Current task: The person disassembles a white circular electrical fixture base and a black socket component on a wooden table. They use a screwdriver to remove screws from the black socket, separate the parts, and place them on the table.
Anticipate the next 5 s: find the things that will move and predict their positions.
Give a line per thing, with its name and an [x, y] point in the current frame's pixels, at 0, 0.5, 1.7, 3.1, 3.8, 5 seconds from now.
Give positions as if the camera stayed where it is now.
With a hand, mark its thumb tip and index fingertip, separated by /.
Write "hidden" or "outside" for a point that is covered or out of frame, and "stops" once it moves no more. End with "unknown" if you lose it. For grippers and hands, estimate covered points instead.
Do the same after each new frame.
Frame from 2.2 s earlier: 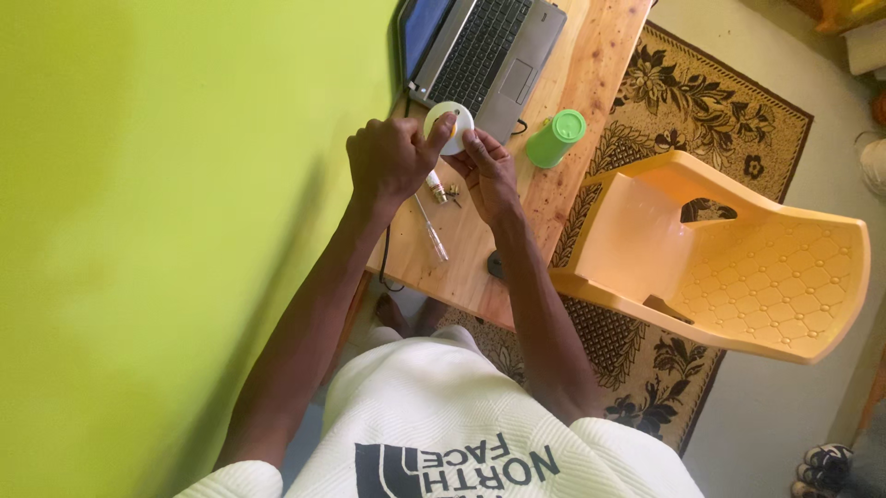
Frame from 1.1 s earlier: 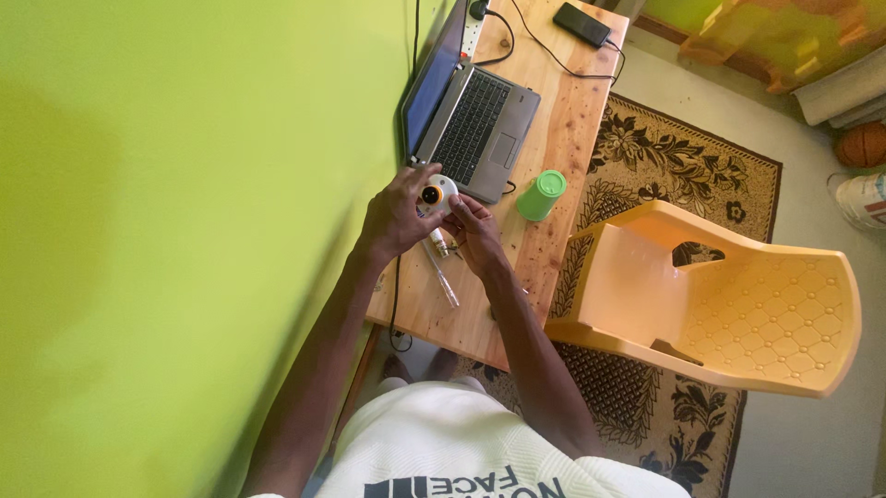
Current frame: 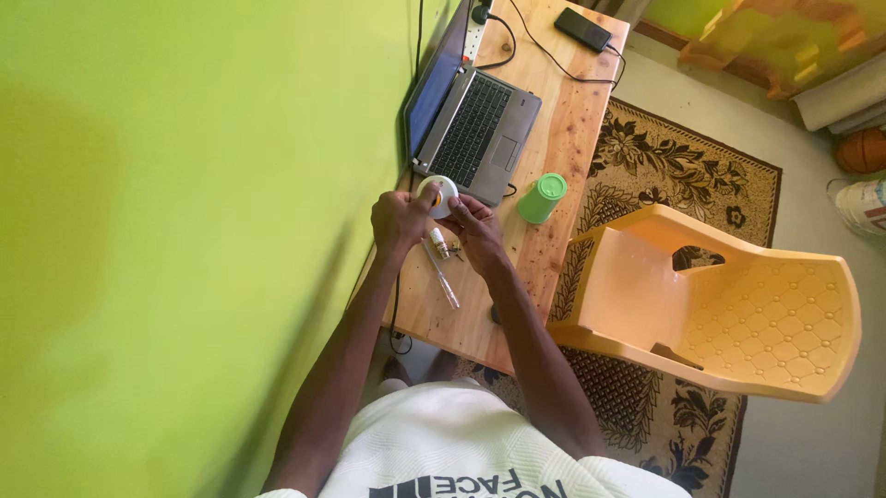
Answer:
white round lamp holder base: [438, 196] [436, 195] [476, 196] [461, 213] [491, 257] [480, 257]
orange plastic ring: [435, 198] [429, 199] [423, 225] [458, 272] stops
black socket with blue-white wire: [427, 196] [422, 201] [479, 194] hidden [406, 167] [409, 155]
left hand: [437, 183]/[423, 213] [413, 189]/[428, 212] [437, 229]/[429, 231] [447, 220]/[452, 189] [393, 174]/[395, 160] [409, 179]/[409, 148]
right hand: [458, 200]/[443, 196] [450, 205]/[441, 198] [500, 202]/[483, 196] [469, 211]/[459, 197] [491, 253]/[501, 252] [448, 242]/[421, 227]

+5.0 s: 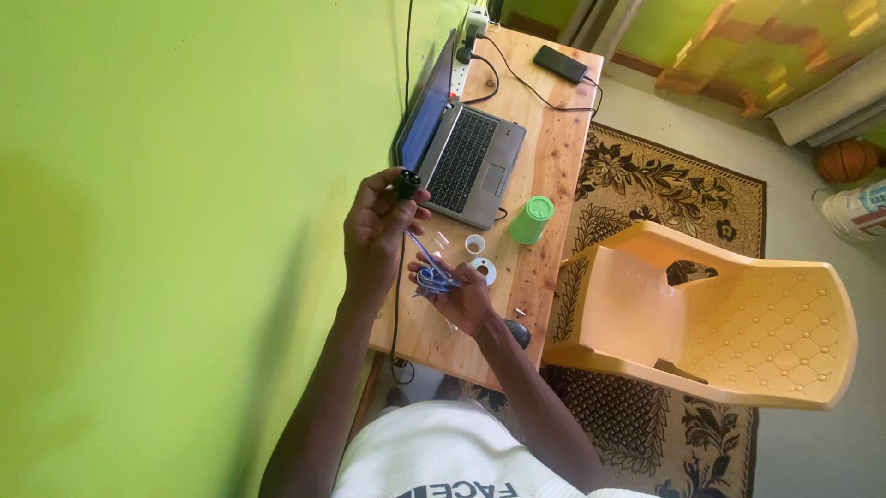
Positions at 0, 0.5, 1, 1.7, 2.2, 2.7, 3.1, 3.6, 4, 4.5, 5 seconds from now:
black socket with blue-white wire: [406, 184] [414, 210] [411, 216] [453, 218] [462, 214] [458, 215] [462, 229] [448, 245] [451, 246] [481, 218] [500, 200]
left hand: [408, 203]/[406, 175] [413, 233]/[408, 206] [390, 221]/[423, 237] [442, 227]/[449, 226] [459, 223]/[460, 213] [458, 226]/[456, 215] [454, 237]/[449, 232] [444, 229]/[445, 231] [446, 226]/[453, 224] [391, 232]/[399, 252] [446, 305]/[423, 309]
right hand: [448, 266]/[420, 253] [453, 265]/[446, 248] [437, 252]/[439, 229] [453, 233]/[464, 211] [469, 227]/[475, 213] [467, 229]/[467, 206] [462, 241]/[466, 216] [465, 249]/[455, 229] [465, 254]/[451, 235] [496, 227]/[485, 209] [518, 206]/[495, 184]

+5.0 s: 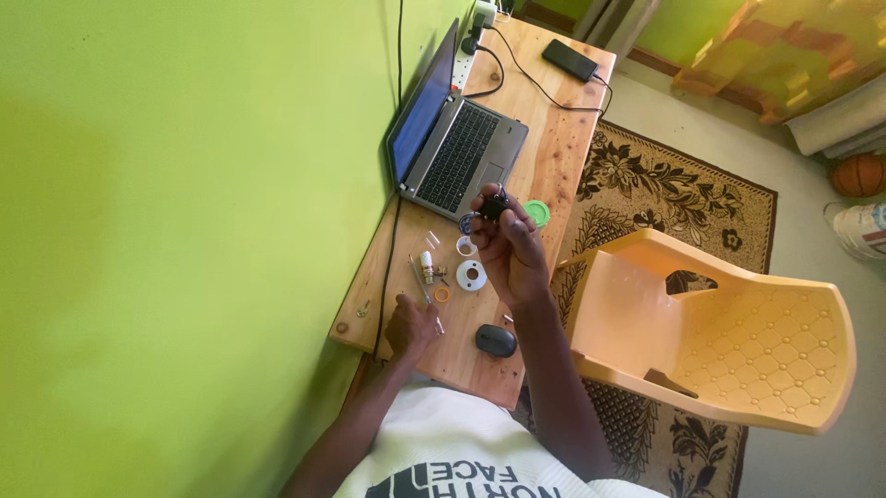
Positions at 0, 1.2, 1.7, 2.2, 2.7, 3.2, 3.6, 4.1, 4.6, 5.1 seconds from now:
black socket with blue-white wire: [493, 206] [488, 188] [491, 183] [492, 178] [486, 176] [489, 179] [487, 173] [482, 171] [498, 156] [501, 157]
clear-handled screwdriver: [424, 293] [429, 248] [438, 231] [423, 246] [418, 248] [410, 237] [420, 244] [417, 253] [418, 240] [418, 240]
left hand: [434, 306]/[409, 307] [418, 270]/[408, 247] [417, 259]/[416, 234] [416, 264]/[411, 245] [415, 271]/[409, 246] [391, 260]/[398, 223] [421, 261]/[413, 237] [415, 259]/[422, 279] [418, 254]/[401, 218] [417, 253]/[410, 235]
right hand: [512, 215]/[490, 188] [504, 193]/[479, 170] [508, 183]/[481, 162] [515, 172]/[481, 155] [508, 170]/[475, 161] [502, 173]/[476, 166] [495, 169]/[473, 161] [491, 168]/[472, 155] [509, 152]/[504, 143] [514, 156]/[504, 145]

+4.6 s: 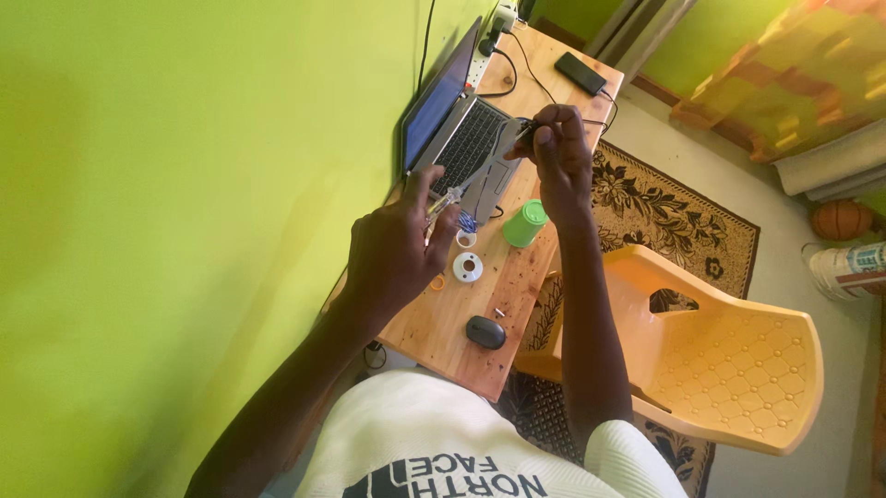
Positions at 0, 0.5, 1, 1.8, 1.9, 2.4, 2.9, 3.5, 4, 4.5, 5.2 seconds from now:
black socket with blue-white wire: [532, 133] [535, 133] [532, 132] [531, 134] [530, 137] [516, 149] [517, 148] [517, 152] [517, 161] [521, 164] [527, 159]
clear-handled screwdriver: [460, 191] [467, 185] [465, 197] [467, 208] [466, 209] [467, 208] [462, 219] [461, 217] [456, 214] [462, 208] [469, 204]
left hand: [451, 211]/[437, 175] [453, 207]/[451, 186] [453, 207]/[448, 214] [466, 227]/[455, 222] [465, 227]/[453, 223] [456, 222]/[458, 243] [463, 230]/[455, 220] [451, 220]/[465, 243] [450, 231]/[437, 227] [453, 231]/[435, 216] [454, 227]/[449, 209]
right hand: [543, 129]/[538, 121] [549, 132]/[539, 123] [542, 132]/[537, 122] [549, 132]/[536, 124] [544, 134]/[533, 126] [522, 144]/[514, 140] [529, 143]/[517, 140] [531, 148]/[517, 144] [532, 159]/[520, 149] [536, 160]/[526, 150] [545, 158]/[528, 144]

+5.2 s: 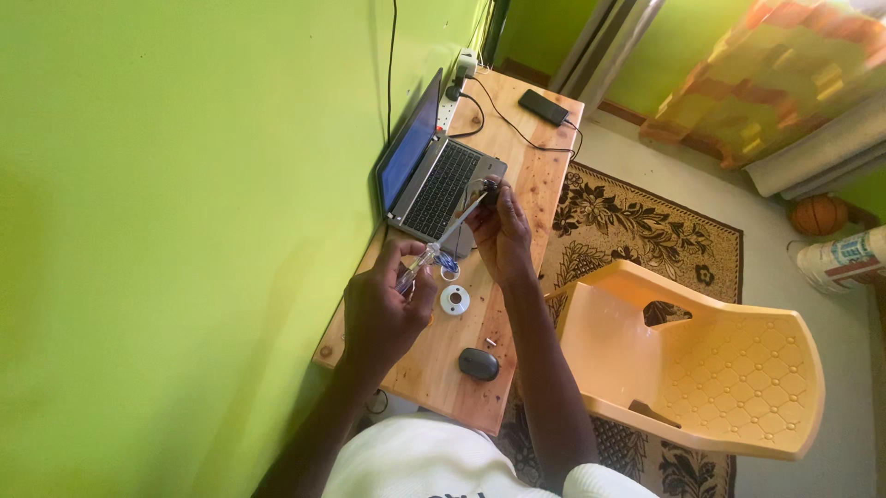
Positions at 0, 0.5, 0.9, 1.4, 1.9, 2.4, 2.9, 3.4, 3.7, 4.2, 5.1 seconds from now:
black socket with blue-white wire: [490, 195] [475, 216] [465, 246] [454, 273] [509, 179] [579, 225] [515, 284] [430, 312] stops
clear-handled screwdriver: [438, 245] [441, 247] [437, 272] [371, 309] [414, 266] [421, 246] [417, 278] [383, 339] [404, 343] [405, 336] [407, 334]
small white bulb with metal base: hidden [440, 220] [434, 240] [429, 255] [426, 266] [433, 244] [423, 251] stops
left hand: [426, 269]/[419, 253] [437, 270]/[428, 250] [435, 292]/[427, 273] [370, 327]/[377, 325] [431, 274]/[408, 267] [435, 253]/[416, 244] [432, 279]/[425, 294] [391, 349]/[380, 344] [404, 356]/[395, 347] [404, 352]/[399, 332] [409, 343]/[403, 328]
right hand: [507, 192]/[489, 181] [491, 214]/[472, 206] [481, 242]/[462, 238] [466, 265]/[448, 264] [525, 176]/[505, 175] [589, 215]/[577, 219] [523, 272]/[513, 278] [444, 304]/[426, 309] [435, 300]/[419, 304] stops

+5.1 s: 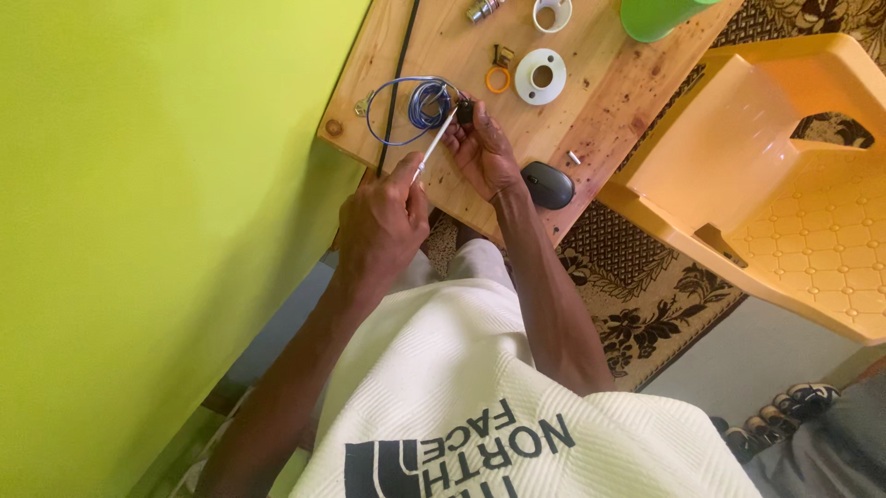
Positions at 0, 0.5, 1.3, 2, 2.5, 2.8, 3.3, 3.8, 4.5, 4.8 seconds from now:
clear-handled screwdriver: [421, 166] [432, 147] [402, 172] [396, 162] [396, 160] [397, 164] [395, 167] [396, 171] [393, 159] [399, 156]
left hand: [419, 183]/[417, 152] [430, 172]/[418, 150] [399, 198]/[389, 187] [386, 164]/[388, 172] [390, 185]/[376, 179] [388, 175]/[373, 198] [388, 192]/[370, 185] [398, 198]/[369, 182] [388, 193]/[355, 168] [390, 198]/[375, 188]
right hand: [486, 101]/[457, 92] [476, 101]/[453, 91] [471, 113]/[458, 103] stops

